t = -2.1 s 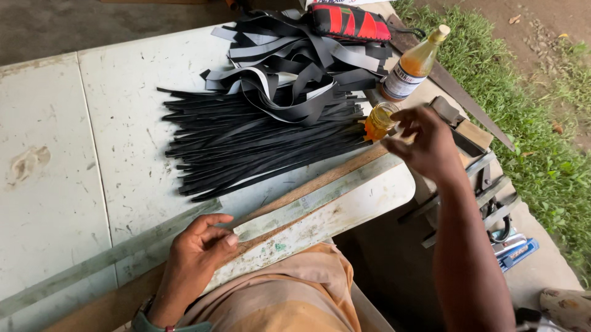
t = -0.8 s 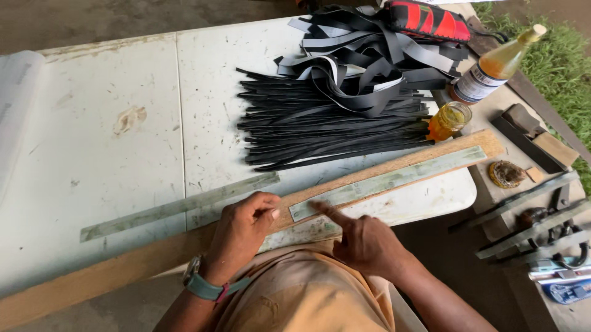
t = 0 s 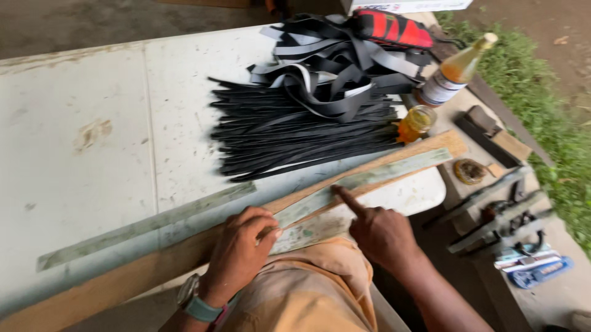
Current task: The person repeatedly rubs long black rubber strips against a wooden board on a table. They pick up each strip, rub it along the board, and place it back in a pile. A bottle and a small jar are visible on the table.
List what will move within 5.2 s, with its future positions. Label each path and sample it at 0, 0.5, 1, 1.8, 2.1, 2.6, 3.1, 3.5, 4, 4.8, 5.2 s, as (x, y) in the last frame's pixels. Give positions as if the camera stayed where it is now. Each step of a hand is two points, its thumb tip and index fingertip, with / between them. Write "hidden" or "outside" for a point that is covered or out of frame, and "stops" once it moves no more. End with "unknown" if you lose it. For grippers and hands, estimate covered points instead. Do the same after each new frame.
glue-coated rubber strip, black with greenish-grey underside: (362, 180) (361, 179) (365, 178) (337, 193) (337, 199) (333, 194) (340, 199) (343, 200) (348, 205) (127, 208) (90, 216)
left hand: (276, 231)/(272, 223) (276, 228)/(273, 220) (283, 229)/(280, 214) (236, 235)/(236, 225) (235, 235)/(239, 229) (232, 238)/(231, 227) (234, 237)/(231, 221) (235, 234)/(232, 219) (244, 224)/(242, 203) (49, 218)/(50, 200) (6, 231)/(13, 217)
right hand: (352, 223)/(337, 184) (395, 197)/(389, 159) (384, 211)/(380, 169) (424, 165)/(420, 145) (420, 142)/(422, 128) (428, 132)/(442, 106) (390, 228)/(380, 175) (405, 212)/(397, 172) (368, 226)/(372, 160) (256, 170)/(224, 140) (254, 164)/(223, 138)

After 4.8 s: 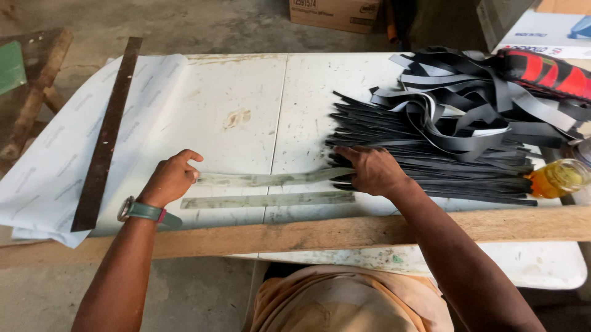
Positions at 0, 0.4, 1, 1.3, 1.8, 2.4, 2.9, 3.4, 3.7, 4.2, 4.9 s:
glue-coated rubber strip, black with greenish-grey underside: (272, 179) (255, 177) (249, 180) (244, 183) (238, 190) stops
black rubber strip with pale grey underside: hidden hidden hidden hidden hidden (519, 162) (531, 207) (475, 222) (467, 227) (456, 231) (476, 228)
left hand: (195, 175)/(198, 161) (167, 176)/(172, 167) (162, 175)/(168, 174) (150, 184)/(165, 178) (141, 156)/(140, 150) (502, 147)/(534, 117) (519, 212)/(515, 200) (366, 227)/(370, 216) (361, 236)/(351, 225) (369, 236)/(357, 219) (379, 235)/(370, 221)
right hand: (359, 178)/(337, 144) (359, 172)/(338, 143) (341, 182)/(317, 151) (352, 181)/(330, 150) (456, 153)/(452, 116) (543, 184)/outside outside outside outside (566, 196)/(590, 158) (579, 194)/(582, 172)

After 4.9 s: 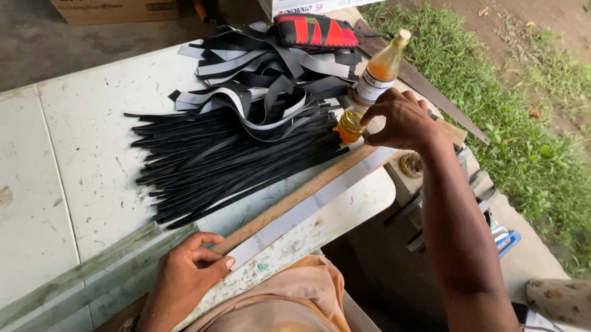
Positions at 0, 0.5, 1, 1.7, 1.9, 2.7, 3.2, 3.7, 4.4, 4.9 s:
left hand: (232, 258)/(221, 245) (229, 260)/(217, 243) (227, 260)/(217, 244) (223, 258)/(213, 239) (219, 260)/(208, 240) (227, 252)/(217, 235) (219, 257)/(207, 234) (223, 254)/(213, 231) (222, 252)/(216, 233) (230, 256)/(221, 235)
right hand: (368, 141)/(365, 122) (411, 199)/(400, 152) (385, 212)/(380, 157) (318, 273)/(311, 201) (313, 281)/(305, 219) (344, 152)/(347, 128) (331, 283)/(306, 208) (274, 317)/(257, 237) (269, 290)/(244, 267) (344, 155)/(347, 129)

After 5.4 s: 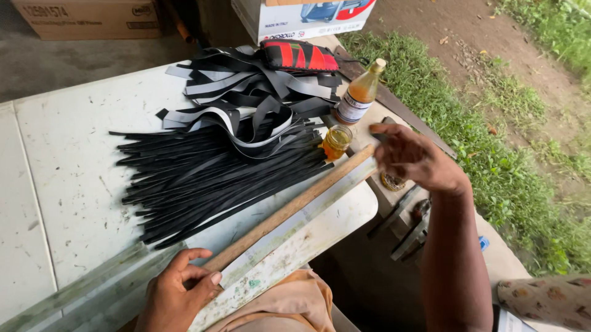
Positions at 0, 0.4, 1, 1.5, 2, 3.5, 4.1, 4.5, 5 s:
left hand: (220, 275)/(210, 254) (218, 277)/(207, 257) (218, 276)/(208, 260) (216, 273)/(206, 255) (212, 276)/(206, 257) (220, 268)/(212, 251) (211, 276)/(198, 256) (213, 274)/(199, 250) (214, 272)/(204, 249)
right hand: (387, 174)/(370, 132) (387, 200)/(379, 161) (357, 227)/(353, 184) (322, 270)/(302, 226) (349, 229)/(337, 189) (345, 165)/(347, 143) (352, 225)/(337, 167) (293, 298)/(281, 225) (270, 289)/(253, 254)

